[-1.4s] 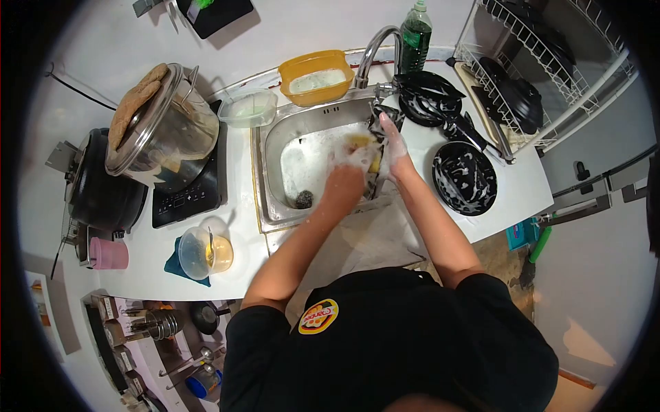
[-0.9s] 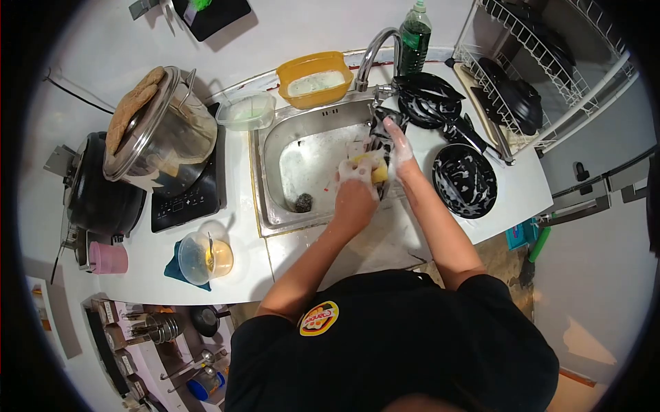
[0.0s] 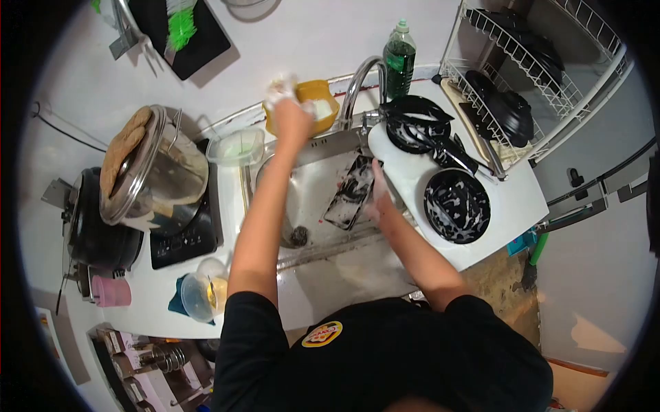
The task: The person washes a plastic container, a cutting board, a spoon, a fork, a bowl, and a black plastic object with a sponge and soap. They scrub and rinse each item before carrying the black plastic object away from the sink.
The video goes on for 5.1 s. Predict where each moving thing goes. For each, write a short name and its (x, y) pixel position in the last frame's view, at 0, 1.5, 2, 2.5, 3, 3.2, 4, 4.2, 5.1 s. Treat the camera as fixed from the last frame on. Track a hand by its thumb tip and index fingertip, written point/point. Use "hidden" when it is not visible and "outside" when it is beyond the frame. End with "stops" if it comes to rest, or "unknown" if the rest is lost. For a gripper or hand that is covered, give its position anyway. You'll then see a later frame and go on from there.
flat black rectangular plastic tray: (351, 192) (332, 171) (366, 174) (346, 168) (340, 179) (337, 157) (358, 179) (358, 175) (334, 164)
yellow and green sponge: (283, 95) (300, 116) (300, 116) (300, 116) (300, 116) (300, 116) (300, 116) (300, 116) (309, 114)
left hand: (314, 101)/(306, 96) (322, 143)/(321, 138) (361, 168)/(356, 166) (357, 182)/(350, 173) (373, 141)/(364, 149) (323, 130)/(314, 133) (353, 180)/(357, 181) (355, 176)/(357, 183) (299, 118)/(295, 108)
right hand: (374, 157)/(348, 167) (333, 146)/(333, 140) (377, 163)/(352, 169) (363, 163)/(338, 173) (337, 168)/(342, 156) (341, 150)/(344, 140) (346, 220)/(348, 205) (352, 209)/(355, 199) (332, 152)/(334, 155)

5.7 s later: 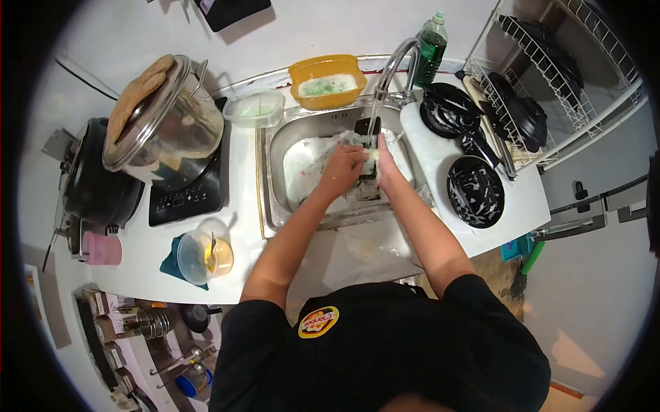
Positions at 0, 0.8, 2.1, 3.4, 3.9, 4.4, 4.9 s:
flat black rectangular plastic tray: (367, 146) (371, 141) (369, 171) (374, 158) (367, 169) (354, 142) (371, 150)
yellow and green sponge: (366, 162) (365, 160) (358, 137) (368, 155) (368, 139) (384, 117) (337, 80)
left hand: (361, 163)/(366, 156) (364, 153)/(362, 154) (361, 139)/(357, 135) (377, 153)/(375, 150) (371, 121)/(384, 127) (405, 115)/(397, 122) (359, 70)/(348, 69)
right hand: (382, 132)/(354, 143) (379, 131)/(357, 139) (373, 149)/(356, 161) (386, 142)/(365, 147) (378, 141)/(355, 146) (371, 119)/(348, 128) (373, 147)/(361, 148)

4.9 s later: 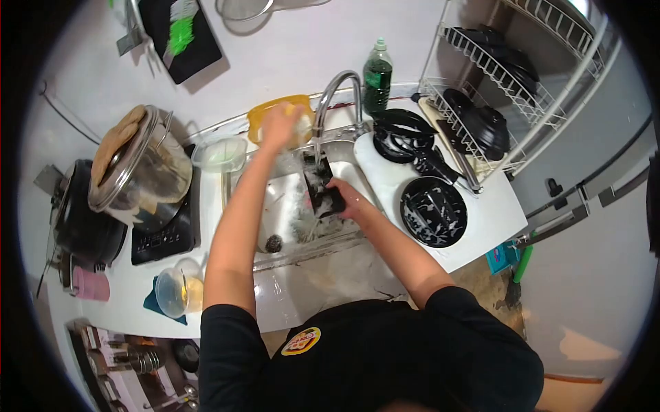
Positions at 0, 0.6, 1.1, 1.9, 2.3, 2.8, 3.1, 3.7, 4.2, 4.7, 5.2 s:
flat black rectangular plastic tray: (323, 185) (312, 189) (328, 192) (307, 170) (314, 170) (311, 191) (327, 196) (331, 187) (303, 168) (308, 178) (299, 184)
left hand: (302, 111)/(294, 110) (303, 165)/(309, 174) (340, 174)/(336, 168) (321, 189)/(319, 176) (320, 195)/(325, 181) (310, 188)/(309, 179) (320, 171)/(320, 167) (325, 151)/(324, 147) (283, 153)/(313, 157) (282, 151)/(315, 158) (281, 153)/(306, 166)
right hand: (324, 182)/(313, 184) (308, 179)/(312, 168) (325, 166)/(319, 156) (332, 160)/(328, 154) (338, 162)/(334, 154) (308, 159)/(312, 163) (297, 157)/(297, 166) (336, 168)/(322, 173) (305, 186)/(309, 166) (316, 180)/(317, 173) (317, 179)/(318, 169)

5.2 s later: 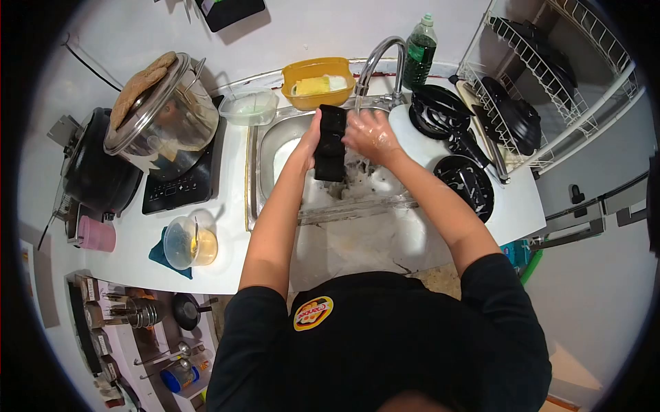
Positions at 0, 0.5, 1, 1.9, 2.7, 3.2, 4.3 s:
flat black rectangular plastic tray: (331, 143) (354, 158) (340, 128) (255, 237) (253, 236) (259, 217) (247, 391)
deep black plastic container: hidden hidden hidden (524, 28) (524, 33) (526, 29) (304, 387)
left hand: (317, 109)/(341, 126) (364, 147)/(364, 139) (344, 129)/(360, 118) (255, 228)/(247, 221) (254, 239)/(232, 223) (276, 218)/(267, 201) (291, 396)/(222, 385)
right hand: (351, 140)/(353, 130) (343, 106)/(340, 115) (373, 92)/(378, 93) (390, 113)/(394, 98) (539, 53)/(519, 22) (534, 41)/(523, 19) (380, 311)/(361, 363)

